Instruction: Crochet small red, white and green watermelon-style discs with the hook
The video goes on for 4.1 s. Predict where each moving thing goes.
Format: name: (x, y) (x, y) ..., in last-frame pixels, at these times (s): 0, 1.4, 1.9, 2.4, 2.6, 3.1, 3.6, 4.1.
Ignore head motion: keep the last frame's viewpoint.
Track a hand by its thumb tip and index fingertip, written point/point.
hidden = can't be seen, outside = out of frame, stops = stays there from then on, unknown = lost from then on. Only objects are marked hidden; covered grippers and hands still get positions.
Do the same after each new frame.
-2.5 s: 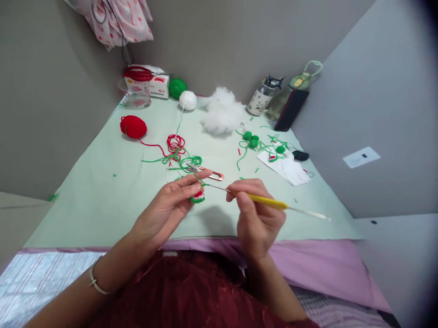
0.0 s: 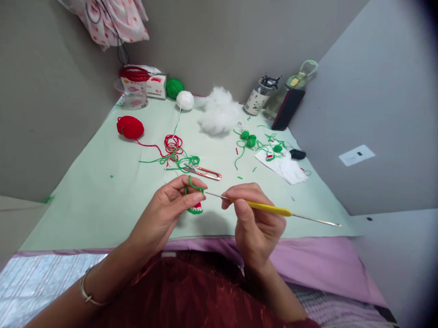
yellow-handled crochet hook: (268, 209) (260, 232) (255, 229) (250, 215) (228, 238) (263, 197) (239, 228) (267, 195)
crocheted watermelon disc: (195, 206) (198, 207) (200, 209) (200, 208) (205, 214) (201, 212) (204, 211) (194, 211)
green working yarn strand: (194, 184) (194, 186) (200, 184) (198, 182) (207, 185) (202, 183) (202, 178) (204, 183)
left hand: (209, 193)/(206, 188) (208, 192)/(204, 194) (211, 194)/(211, 186) (212, 193)/(207, 166) (216, 195)/(218, 176) (215, 198)/(215, 171) (217, 192)/(211, 167) (212, 193)/(215, 171)
right hand: (236, 200)/(226, 198) (225, 207)/(215, 200) (225, 204)/(215, 199) (219, 202)/(207, 197) (214, 203)/(204, 195) (237, 192)/(226, 195) (214, 201)/(206, 191) (246, 190)/(237, 192)

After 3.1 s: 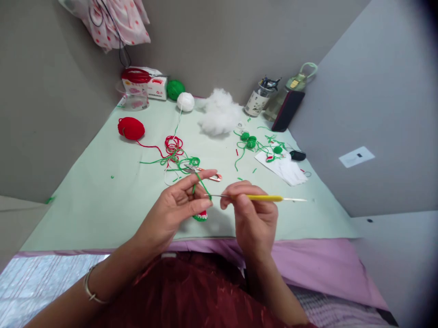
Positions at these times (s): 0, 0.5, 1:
yellow-handled crochet hook: (263, 198) (238, 229) (266, 197)
right hand: (236, 193)/(226, 196) (214, 202)/(205, 193) (245, 191)/(237, 193)

